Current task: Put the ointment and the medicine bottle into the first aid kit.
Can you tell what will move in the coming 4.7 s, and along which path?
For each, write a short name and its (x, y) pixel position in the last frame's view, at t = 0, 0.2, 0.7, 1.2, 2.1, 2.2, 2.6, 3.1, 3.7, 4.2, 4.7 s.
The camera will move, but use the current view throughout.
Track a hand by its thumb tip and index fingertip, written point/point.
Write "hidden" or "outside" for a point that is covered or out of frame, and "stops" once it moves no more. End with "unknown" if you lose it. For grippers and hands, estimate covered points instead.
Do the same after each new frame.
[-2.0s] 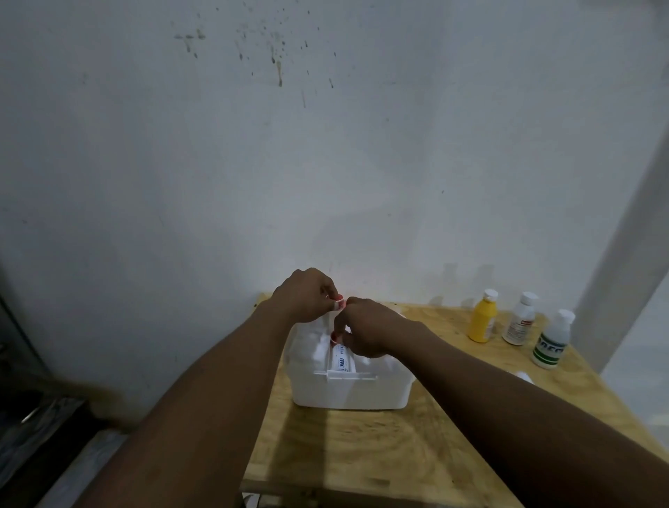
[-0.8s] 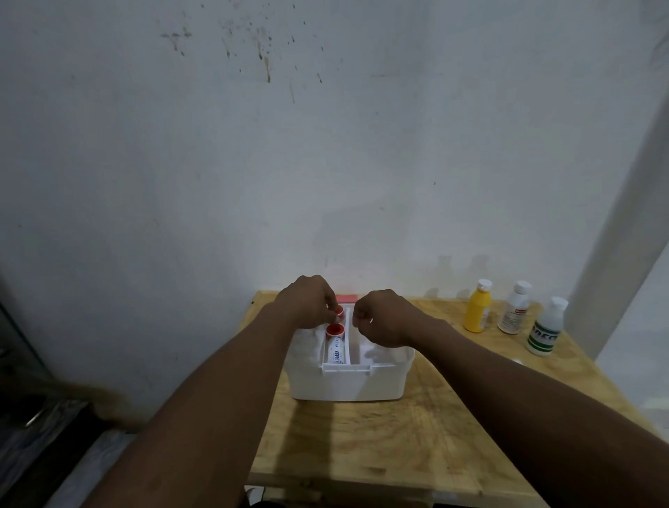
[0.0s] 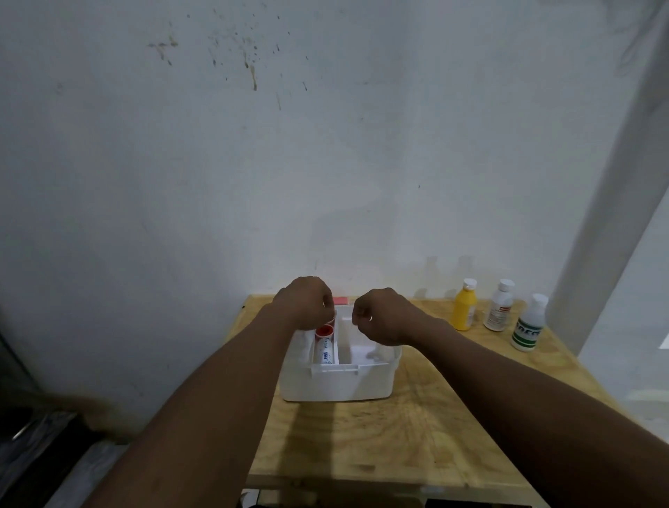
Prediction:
white ointment tube with blue print: hidden hidden (484, 388) (484, 388) (483, 392) (481, 392) (476, 392) (442, 333) (355, 316) (347, 346) (345, 358)
white ointment tube: hidden hidden (510, 392) (510, 392) (507, 397) (507, 399) (506, 388) (492, 354) (381, 320) (369, 347) (367, 356)
left hand: (331, 311)/(330, 313) (349, 304)/(347, 307) (436, 316)/(431, 313) (474, 374)/(464, 344) (475, 386)/(457, 352) (473, 385)/(454, 354) (456, 390)/(451, 367) (442, 330)/(430, 312) (350, 309)/(345, 296) (350, 353)/(343, 330) (346, 356)/(345, 347)
right hand: (361, 318)/(355, 321) (381, 312)/(375, 316) (466, 317)/(463, 324) (493, 367)/(493, 358) (476, 375)/(472, 357) (477, 376)/(472, 357) (483, 363)/(481, 351) (480, 331)/(479, 319) (372, 306)/(370, 294) (367, 346)/(361, 330) (366, 351)/(360, 346)

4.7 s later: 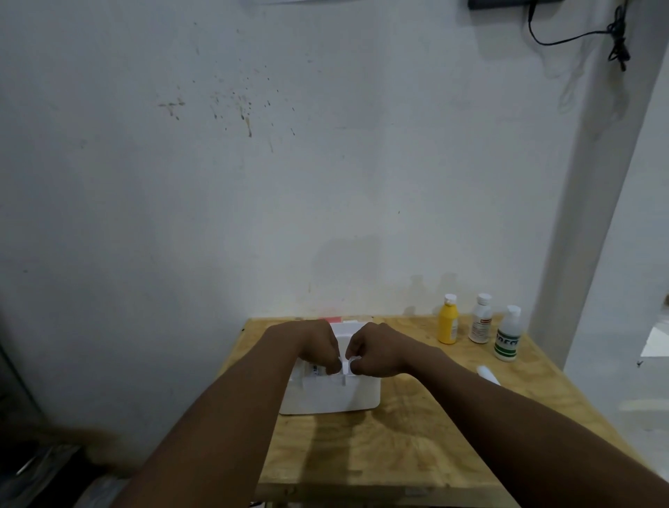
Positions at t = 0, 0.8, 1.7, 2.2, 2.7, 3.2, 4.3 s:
white ointment tube: (488, 376) (488, 376) (488, 376) (488, 376) (488, 376) (488, 376) (501, 395)
left hand: (335, 368)/(335, 361) (334, 364)/(340, 355) (338, 360)/(337, 352) (338, 351)/(337, 348) (337, 358)/(335, 356) (338, 355)/(331, 355) (451, 328)/(447, 288)
right hand: (352, 362)/(348, 359) (352, 364)/(346, 348) (361, 360)/(350, 350) (360, 354)/(351, 345) (354, 356)/(348, 348) (359, 349)/(351, 346) (481, 379)/(489, 365)

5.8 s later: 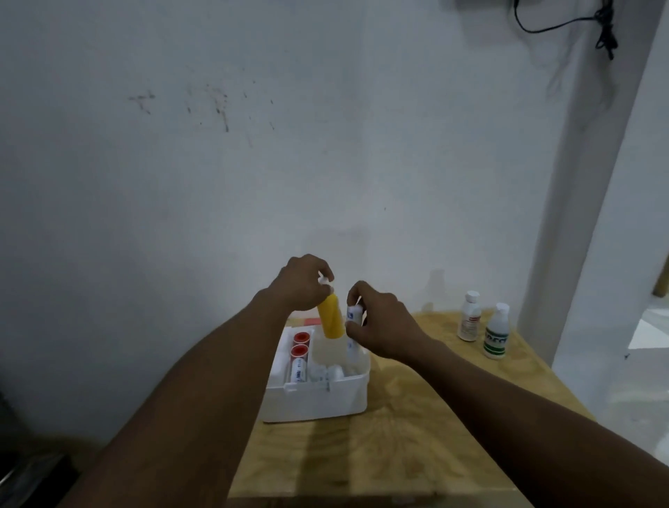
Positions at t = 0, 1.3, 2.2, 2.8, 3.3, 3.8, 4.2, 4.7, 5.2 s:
white ointment tube: (353, 328) (350, 365) stops
yellow medicine bottle: (329, 310) (333, 362) stops
white medicine bottle with red-print label: (469, 317) (469, 317) (469, 317) (469, 317) (467, 319) (399, 289) (326, 300) (327, 324) (331, 333)
white medicine bottle with green label: (497, 332) (497, 332) (497, 332) (497, 332) (494, 336) (443, 299) (356, 299) (347, 334) (352, 344)
left hand: (333, 288)/(331, 279) (335, 346)/(337, 346) (357, 316)/(360, 324) (452, 311)/(460, 278) (468, 307)/(463, 292) (401, 276)/(394, 265) (326, 282)/(319, 273) (327, 312)/(322, 302) (329, 333)/(326, 322)
right hand: (343, 325)/(350, 306) (351, 367)/(347, 357) (391, 329)/(387, 323) (474, 314)/(490, 301) (486, 319)/(492, 310) (436, 280)/(445, 278) (352, 279)/(361, 274) (340, 314)/(343, 306) (341, 339)/(342, 333)

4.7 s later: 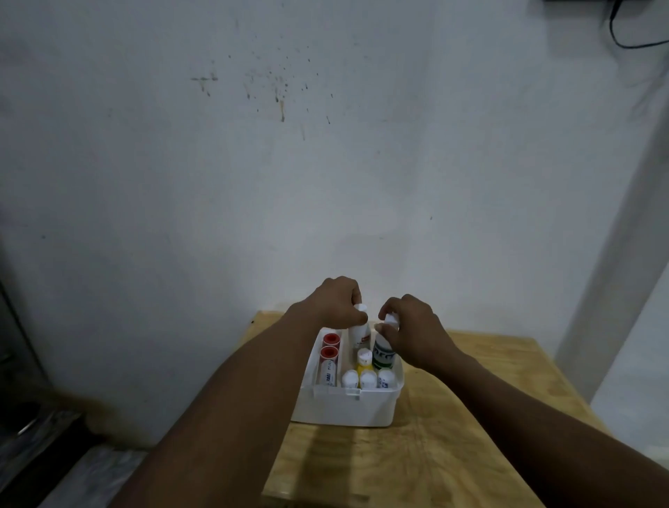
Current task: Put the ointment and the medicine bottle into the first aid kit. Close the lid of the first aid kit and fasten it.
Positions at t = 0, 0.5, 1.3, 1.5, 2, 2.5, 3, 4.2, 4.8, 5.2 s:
white medicine bottle with red-print label: (360, 329) (363, 339) (365, 344) (366, 344) (370, 347) (367, 347) (367, 347) (367, 347) hidden hidden
white medicine bottle with green label: (385, 344) (386, 355) (384, 360) (384, 360) (385, 361) (383, 360) (383, 360) (383, 360) hidden hidden
left hand: (362, 318)/(357, 306) (361, 339)/(359, 327) (362, 346)/(361, 336) (362, 347)/(360, 337) (369, 343)/(366, 338) (365, 338)/(364, 340) (315, 300)/(293, 310) (275, 263)/(297, 305) (320, 326)/(302, 313) (316, 331)/(304, 312)
right hand: (376, 322)/(380, 313) (374, 348)/(375, 341) (381, 354)/(377, 357) (376, 357)/(374, 355) (381, 357)/(376, 352) (380, 340)/(381, 346) (389, 310)/(392, 334) (419, 284)/(391, 312) (371, 338)/(375, 326) (333, 360)/(354, 330)

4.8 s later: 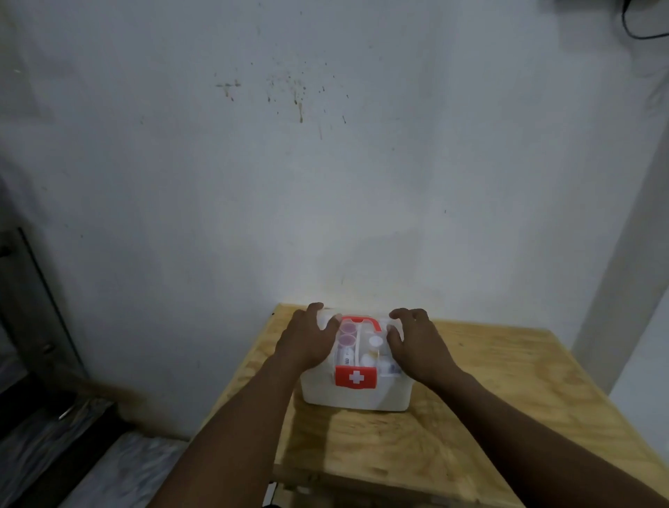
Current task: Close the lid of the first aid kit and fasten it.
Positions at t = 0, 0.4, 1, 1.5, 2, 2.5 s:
white first aid kit with clear lid and red latch: (358, 362) (357, 362) (356, 361) (357, 362) (397, 342) (431, 312)
left hand: (339, 314)/(321, 302) (335, 319)/(323, 302) (334, 318)/(323, 301) (308, 321)/(314, 324) (350, 304)/(351, 311) (390, 283)/(388, 290)
right hand: (388, 325)/(391, 314) (352, 344)/(371, 318) (351, 382)/(369, 316) (393, 328)/(404, 323) (436, 311)/(452, 308) (465, 288)/(478, 289)

